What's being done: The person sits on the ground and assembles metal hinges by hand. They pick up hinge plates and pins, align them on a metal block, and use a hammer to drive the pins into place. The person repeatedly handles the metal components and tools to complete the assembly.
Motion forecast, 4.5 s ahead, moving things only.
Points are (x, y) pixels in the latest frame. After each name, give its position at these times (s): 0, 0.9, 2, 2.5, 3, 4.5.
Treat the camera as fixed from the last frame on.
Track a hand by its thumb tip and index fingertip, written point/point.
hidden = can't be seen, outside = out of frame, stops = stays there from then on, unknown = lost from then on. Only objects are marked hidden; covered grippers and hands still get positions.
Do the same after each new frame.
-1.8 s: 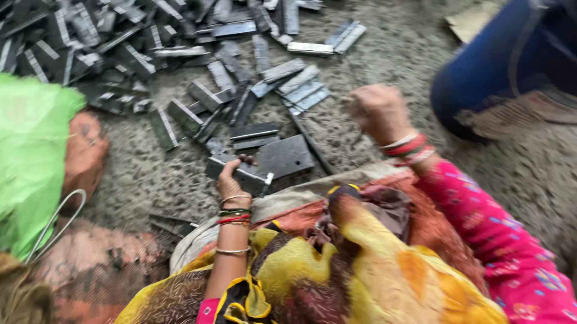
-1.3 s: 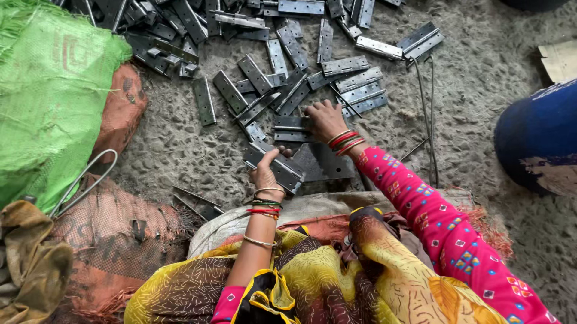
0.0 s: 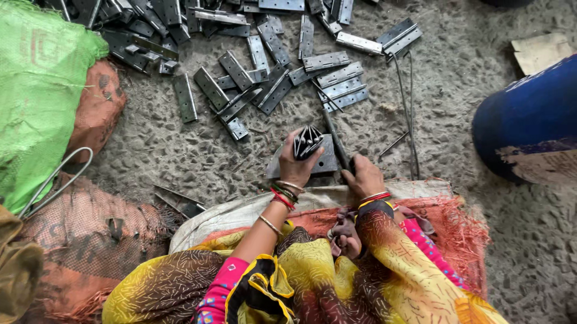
thick metal rod: (337, 144) (316, 141) (355, 123) (313, 147) (311, 146) (345, 148)
left hand: (322, 146)/(304, 129) (319, 151)/(304, 128) (319, 152)/(305, 130) (319, 152)/(305, 131) (316, 154)/(306, 131) (312, 154)/(304, 132)
right hand: (343, 172)/(355, 165) (336, 171)/(335, 172) (367, 174)/(363, 169) (335, 175)/(340, 175) (337, 178)/(335, 175) (333, 112)/(337, 112)

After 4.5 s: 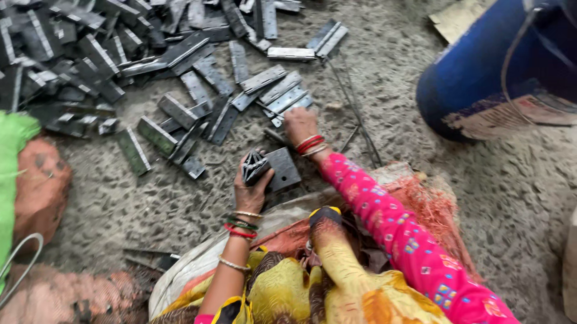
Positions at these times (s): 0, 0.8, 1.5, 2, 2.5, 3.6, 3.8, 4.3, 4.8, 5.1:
bundle of steel hinges: (255, 167) (253, 168) (248, 178) (259, 186) outside hidden hidden hidden hidden hidden
two-pronged wire hook: (352, 112) (352, 112) (352, 112) (352, 112) (352, 112) (372, 96) (362, 104) (270, 107) (55, 72) (1, 57)
left hand: (273, 172)/(258, 153) (271, 172)/(256, 153) (254, 171)/(247, 159) (253, 174)/(263, 160) (235, 165)/(242, 151) (223, 189)/(225, 181) (237, 186)/(238, 179) (267, 189)/(261, 184) stops
right hand: (285, 122)/(289, 121) (366, 132)/(357, 133) (296, 175)/(295, 146) (277, 210)/(272, 202) (466, 63)/(432, 75) (378, 138)/(387, 135) (366, 129)/(372, 126) (278, 127)/(270, 107) (125, 97)/(90, 76) (60, 89)/(27, 68)

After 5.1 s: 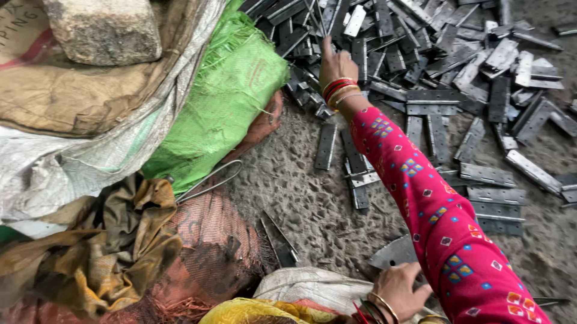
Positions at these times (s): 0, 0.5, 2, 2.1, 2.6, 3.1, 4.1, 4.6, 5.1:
two-pronged wire hook: (318, 18) (339, 76) (401, 206) (413, 165) (366, 78) (429, 198) (388, 176) (394, 84) (423, 202)
left hand: (428, 287)/(421, 273) (426, 279)/(418, 266) (426, 278)/(418, 262) (425, 277)/(416, 261) (419, 278)/(410, 262) (420, 281)/(410, 262) (424, 285)/(417, 267) (420, 283)/(410, 263) (420, 281)/(412, 263)
right hand: (330, 64)/(327, 37) (370, 132)/(357, 105) (455, 263)/(434, 223) (454, 222)/(436, 185) (405, 123)/(398, 106) (467, 266)/(467, 234) (436, 243)/(419, 201) (435, 141)/(415, 112) (467, 288)/(455, 241)

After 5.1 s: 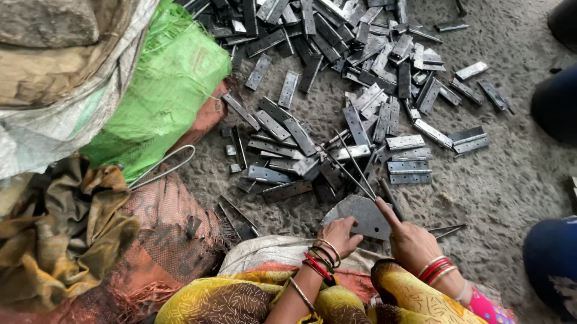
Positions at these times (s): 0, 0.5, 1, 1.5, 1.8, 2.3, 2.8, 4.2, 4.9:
two-pronged wire hook: (353, 167) (368, 108) (398, 190) (442, 169) (464, 146) (453, 217) (419, 174) (308, 74) (368, 203)
open bluish steel hinge: (469, 140) (469, 140) (469, 140) (469, 140) (469, 140) (456, 177) (446, 179) stops
right hand: (394, 232)/(381, 194) (389, 167)/(384, 136) (413, 244)/(417, 212) (429, 216)/(442, 193) (450, 202)/(465, 177) (448, 285)/(462, 253) (411, 238)/(424, 208) (356, 125)/(339, 101) (410, 273)/(400, 233)

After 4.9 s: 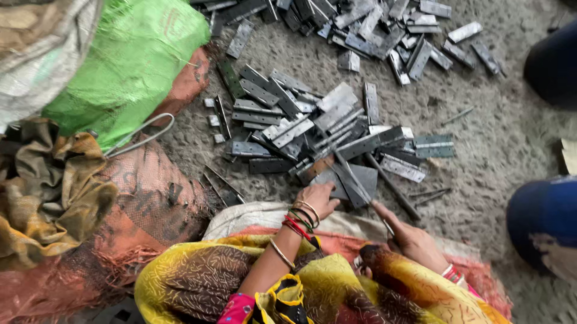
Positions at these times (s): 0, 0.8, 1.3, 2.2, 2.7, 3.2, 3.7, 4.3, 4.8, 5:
two-pronged wire hook: (350, 171) (458, 167) stops
stack of open steel hinges: (350, 184) (342, 177) (370, 190) (336, 198) (317, 191) (312, 188) (309, 188) (323, 190) stops
dark steel hinge: hidden (366, 155) (366, 155) (366, 155) (366, 155) (377, 155) (358, 190) hidden hidden hidden
left hand: (337, 202)/(330, 188) (319, 190)/(316, 182) (330, 187)/(327, 180) (331, 183)/(328, 186) (325, 179)/(332, 177) (322, 177)/(325, 176) (319, 177)/(324, 177) (332, 185)/(335, 183) (334, 188)/(340, 180) (337, 188)/(341, 180)
right hand: (390, 237)/(381, 199) (340, 199)/(355, 187) (365, 211)/(358, 202) (349, 204)/(335, 204) (358, 169)/(356, 174) (370, 155)/(375, 150) (356, 204)/(362, 186) (387, 169)/(393, 158) (403, 181)/(410, 168) (405, 176)/(411, 170)

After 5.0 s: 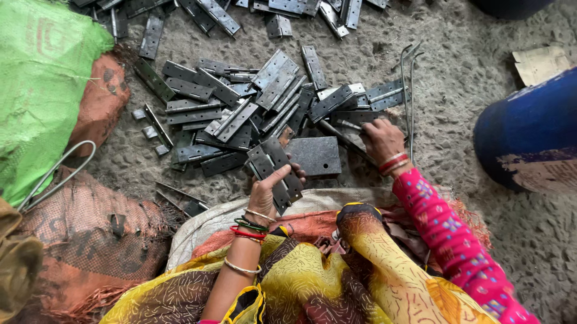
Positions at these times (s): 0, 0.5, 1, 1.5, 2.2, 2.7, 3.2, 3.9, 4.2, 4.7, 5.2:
stack of open steel hinges: (275, 173) (269, 172) (262, 176) (265, 176) (267, 180) (263, 180) (262, 178) (266, 181) (263, 179) stops
steel hinge: (356, 121) (316, 164) (317, 150) (314, 150) hidden hidden hidden hidden hidden hidden hidden
dark steel hinge: hidden (350, 119) (350, 119) (350, 119) (348, 118) (313, 149) (303, 156) hidden hidden hidden hidden
steel hinge: (331, 103) (331, 103) (331, 103) (331, 103) (331, 103) (331, 103) (331, 103) (314, 109) (325, 118) (300, 158) (298, 159)
left hand: (285, 168)/(290, 158) (276, 168)/(283, 154) (272, 165)/(275, 160) (274, 166)/(276, 161) (276, 169)/(281, 165) (270, 167)/(276, 164) (269, 167)/(271, 174) (277, 171)/(284, 171) (267, 171)/(277, 163) (267, 169)/(272, 164) (265, 167)/(271, 164)
right hand: (361, 134)/(365, 126) (327, 176)/(329, 164) (326, 173)/(329, 143) (319, 170)/(323, 153) (355, 134)/(356, 121) (329, 157)/(324, 138) (318, 165)/(315, 154) (332, 113)/(323, 97) (337, 130)/(342, 119) (324, 161)/(317, 144) (312, 175)/(314, 159)

